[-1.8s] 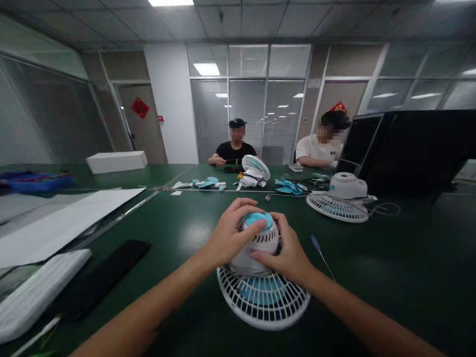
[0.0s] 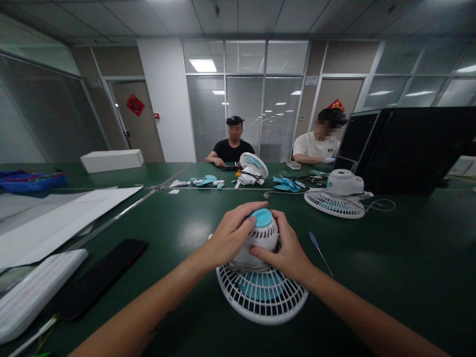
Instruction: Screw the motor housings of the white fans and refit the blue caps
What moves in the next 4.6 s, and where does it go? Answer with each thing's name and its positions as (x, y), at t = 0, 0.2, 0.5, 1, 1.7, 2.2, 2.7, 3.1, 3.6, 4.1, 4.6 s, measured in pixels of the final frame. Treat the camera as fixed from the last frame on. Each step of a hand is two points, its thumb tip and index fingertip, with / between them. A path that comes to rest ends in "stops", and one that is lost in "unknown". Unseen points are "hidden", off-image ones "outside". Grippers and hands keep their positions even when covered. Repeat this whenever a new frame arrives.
white desk fan: (260, 272) (260, 272) (260, 272) (260, 272) (260, 272) (260, 272) (260, 273) (259, 274) (258, 276) (261, 283) (260, 284)
left hand: (255, 217)/(271, 205) (263, 219)/(268, 204) (261, 220)/(269, 200) (264, 222)/(267, 201) (265, 224)/(266, 200) (265, 224)/(265, 204) (262, 223)/(271, 205) (260, 223)/(272, 205) (247, 219)/(271, 218) (268, 227)/(265, 223) (263, 222)/(261, 225)
right hand: (251, 247)/(262, 215) (251, 247)/(263, 215) (251, 247)/(264, 215) (251, 248)/(263, 216) (251, 247)/(263, 215) (251, 248)/(263, 215) (252, 250)/(261, 215) (251, 256)/(259, 215) (251, 258)/(259, 217) (250, 261)/(257, 219) (249, 262)/(257, 219)

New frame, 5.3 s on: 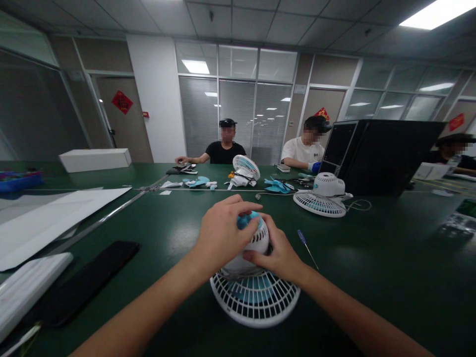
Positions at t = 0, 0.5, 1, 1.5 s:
left hand: (255, 217)/(261, 209) (256, 220)/(247, 215) (248, 220)/(267, 218) (256, 217)/(255, 217)

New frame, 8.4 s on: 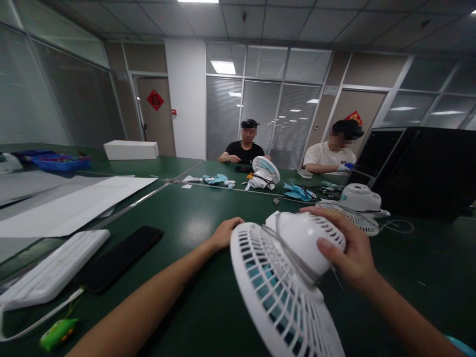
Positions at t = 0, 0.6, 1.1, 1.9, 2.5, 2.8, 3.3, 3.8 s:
white desk fan: (292, 278) (269, 303) stops
right hand: (315, 238)/(308, 217) (348, 231)/(352, 214) (363, 255)/(373, 254) (351, 261)/(348, 264) (332, 232)/(329, 234) (283, 234)/(276, 240) (284, 238)/(276, 245) (306, 227)/(304, 227)

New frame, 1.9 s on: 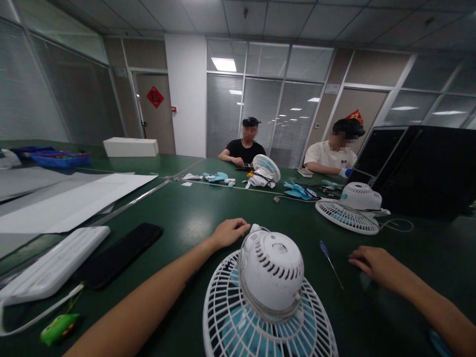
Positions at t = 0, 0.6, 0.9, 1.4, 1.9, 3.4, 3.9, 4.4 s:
screwdriver with translucent purple handle: (330, 263) (330, 263) (330, 263) (330, 263) (330, 263) (303, 199) (294, 203) (292, 206)
left hand: (249, 226)/(248, 232) (272, 208)/(279, 222) (300, 274)/(305, 238) (302, 293)/(299, 216) (297, 250)/(298, 221) (307, 296)/(294, 209) (308, 293)/(295, 214) (310, 293)/(297, 230)
right hand: (351, 260)/(348, 263) (334, 230)/(331, 232) (286, 231)/(279, 237) (286, 235)/(278, 242) (308, 224)/(305, 225) (306, 188)/(313, 169) (295, 186)/(304, 173) (290, 184)/(301, 177)

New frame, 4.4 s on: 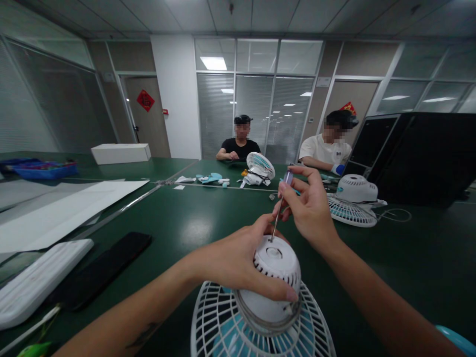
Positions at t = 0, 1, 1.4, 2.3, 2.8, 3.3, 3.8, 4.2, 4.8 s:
screwdriver with translucent purple handle: (280, 205) (290, 206) (286, 203) (288, 204) (287, 203) (290, 202) (291, 202) (290, 203) (286, 205)
left hand: (301, 304)/(288, 230) (282, 244)/(298, 253) (281, 243)/(297, 253) (275, 244)/(295, 251) (273, 251)/(294, 253) stops
right hand: (276, 182)/(290, 173) (278, 193)/(293, 167) (286, 186)/(285, 168) (289, 186)/(284, 165) (287, 184)/(288, 165) (286, 182)/(292, 167) (288, 182)/(296, 167) (283, 188)/(291, 170) (288, 187)/(280, 165)

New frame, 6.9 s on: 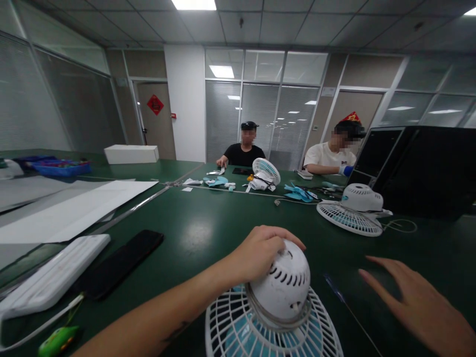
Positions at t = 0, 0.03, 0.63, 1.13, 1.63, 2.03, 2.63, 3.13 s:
round blue cap: (456, 338) (456, 338) (456, 338) (329, 224) (278, 209) (276, 220) (287, 246) (286, 250)
left hand: (283, 248)/(304, 255) (283, 248)/(305, 255) (283, 247)/(305, 254) (296, 225)/(305, 210) (290, 218)/(292, 211) (298, 230)/(287, 220) (302, 270)/(312, 239) (292, 264)/(307, 241)
right hand: (363, 273)/(366, 266) (372, 277)/(375, 268) unknown

